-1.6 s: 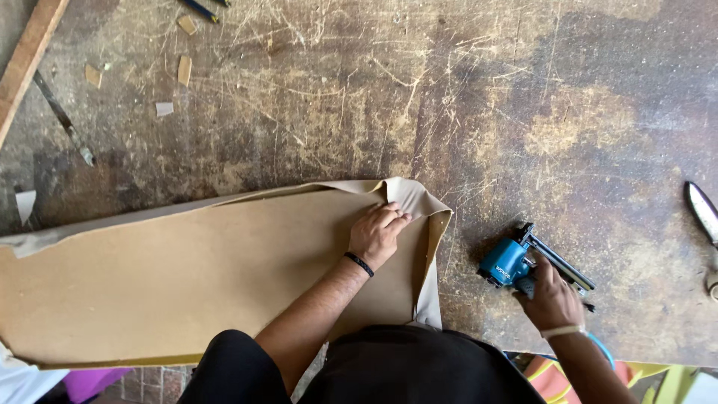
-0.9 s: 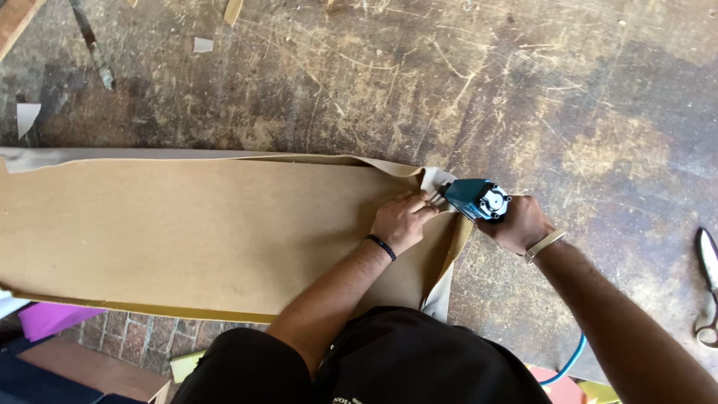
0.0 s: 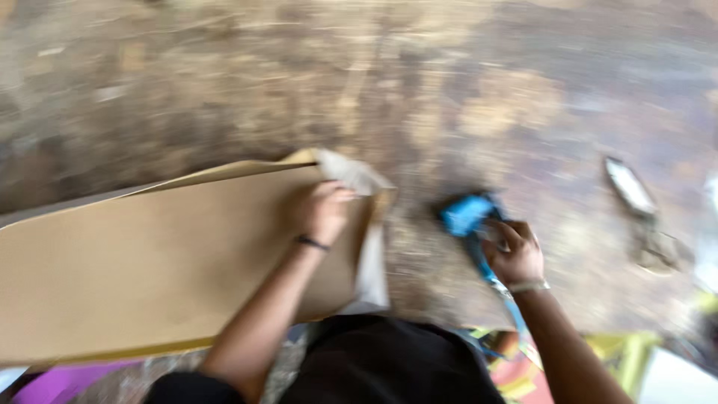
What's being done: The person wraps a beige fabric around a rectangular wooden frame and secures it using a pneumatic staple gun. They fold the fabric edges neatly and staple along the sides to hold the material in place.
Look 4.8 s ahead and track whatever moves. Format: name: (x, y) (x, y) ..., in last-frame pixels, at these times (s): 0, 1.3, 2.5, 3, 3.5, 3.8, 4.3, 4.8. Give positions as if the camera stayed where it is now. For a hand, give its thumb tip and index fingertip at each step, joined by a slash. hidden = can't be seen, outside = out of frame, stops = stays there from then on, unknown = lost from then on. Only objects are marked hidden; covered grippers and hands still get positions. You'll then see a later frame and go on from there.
wooden panel wrapped in beige fabric: (168, 264) (168, 264) (126, 253) (87, 274) (92, 282) (171, 218) (182, 191) (160, 219)
large brass-handled scissors: (644, 215) (391, 208) (409, 122) (412, 145) stops
left hand: (334, 202)/(351, 193) (338, 177)/(338, 177) (270, 142)/(261, 145) (277, 163)/(275, 164) (281, 221)/(272, 206) (328, 33)/(342, 67) (359, 66)/(392, 15) (367, 85)/(390, 24)
right hand: (494, 244)/(508, 220) (409, 232)/(424, 211) (391, 170)/(423, 142) (355, 143)/(400, 93) (331, 153)/(321, 163) (324, 112)/(319, 122) (337, 112)/(324, 115) (380, 78)/(361, 75)

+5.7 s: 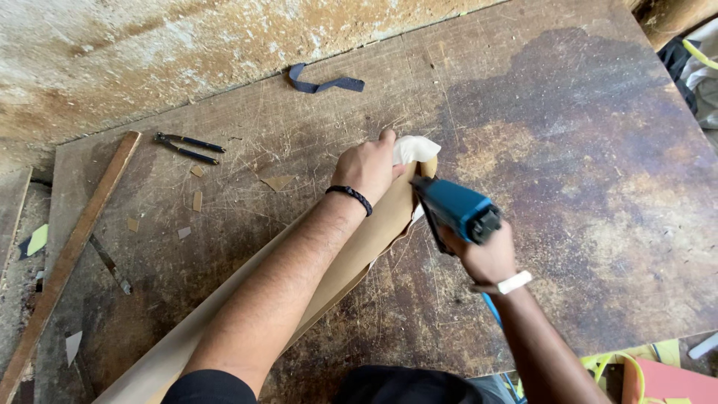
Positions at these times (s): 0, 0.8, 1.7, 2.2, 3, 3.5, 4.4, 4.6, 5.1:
wooden panel wrapped in beige fabric: (297, 286) (274, 302) (249, 327) (328, 251) (362, 239) (373, 222) (365, 228) stops
blue pneumatic staple gun: (458, 213) (515, 220) (518, 229) (518, 229) (518, 229) (518, 229) (503, 224) (513, 183) (480, 149)
large brass-handled scissors: (449, 197) (449, 197) (463, 157) (477, 139) stops
left hand: (406, 166)/(388, 142) (399, 181)/(384, 148) (288, 300)/(257, 269) (363, 201)/(340, 181) (414, 152)/(427, 129) (446, 119)/(466, 97) (415, 156)/(433, 100) (417, 152)/(434, 96) (413, 154)/(436, 90)
right hand: (444, 231)/(451, 208) (497, 233)/(521, 202) (471, 176)/(480, 154) (448, 185)/(447, 181) (486, 123)/(468, 122) (477, 124)/(463, 121) (494, 245)/(515, 225) (497, 196)/(502, 185) (470, 172)/(473, 162)

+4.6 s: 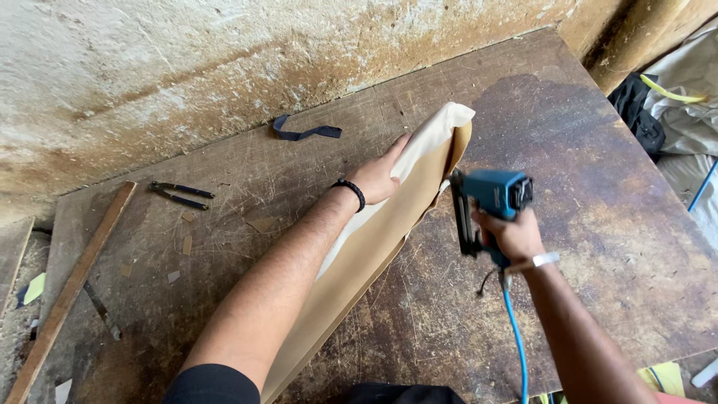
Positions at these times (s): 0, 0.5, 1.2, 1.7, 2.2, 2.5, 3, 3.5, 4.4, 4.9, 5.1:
wooden panel wrapped in beige fabric: (353, 258) (352, 261) (353, 258) (348, 257) (340, 248) (332, 256) (342, 266) (340, 265) (345, 264) (335, 262) (313, 259)
blue pneumatic staple gun: (491, 205) (455, 175) (460, 265) (460, 265) (460, 265) (453, 258) (449, 194) (412, 223) (382, 283) stops
left hand: (396, 182)/(406, 129) (393, 185)/(408, 124) (409, 187)/(410, 146) (393, 190)/(402, 155) (356, 211)/(362, 156) (354, 211)/(369, 153) (369, 210)/(385, 153) (357, 215)/(379, 151) (328, 241)/(351, 200) (342, 227)/(347, 180) (320, 236)/(330, 178)
right hand: (478, 219)/(482, 209) (448, 197)/(450, 188) (410, 237)/(407, 239) (413, 186)/(404, 181) (391, 204)/(387, 211) (444, 284)/(469, 248) (442, 217)/(446, 213) (410, 245)/(415, 234) (399, 215)/(387, 212) (383, 209)/(379, 205) (379, 249)/(398, 248)

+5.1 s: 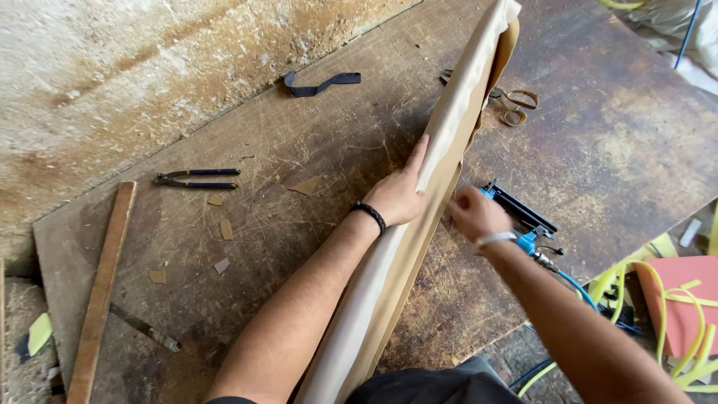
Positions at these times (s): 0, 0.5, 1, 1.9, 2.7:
wooden panel wrapped in beige fabric: (409, 224) (404, 232) (408, 229) (342, 235) (342, 235)
blue pneumatic staple gun: (510, 219) (509, 190) (505, 197) (451, 236) (436, 262)
left hand: (421, 196)/(419, 133) (416, 203)/(417, 142) (416, 205)/(425, 135) (423, 266)/(423, 233) (418, 281)/(393, 257)
right hand: (448, 208)/(462, 203) (487, 207)/(490, 205) (482, 219)/(479, 201) (444, 252)/(430, 239) (438, 258)/(419, 246)

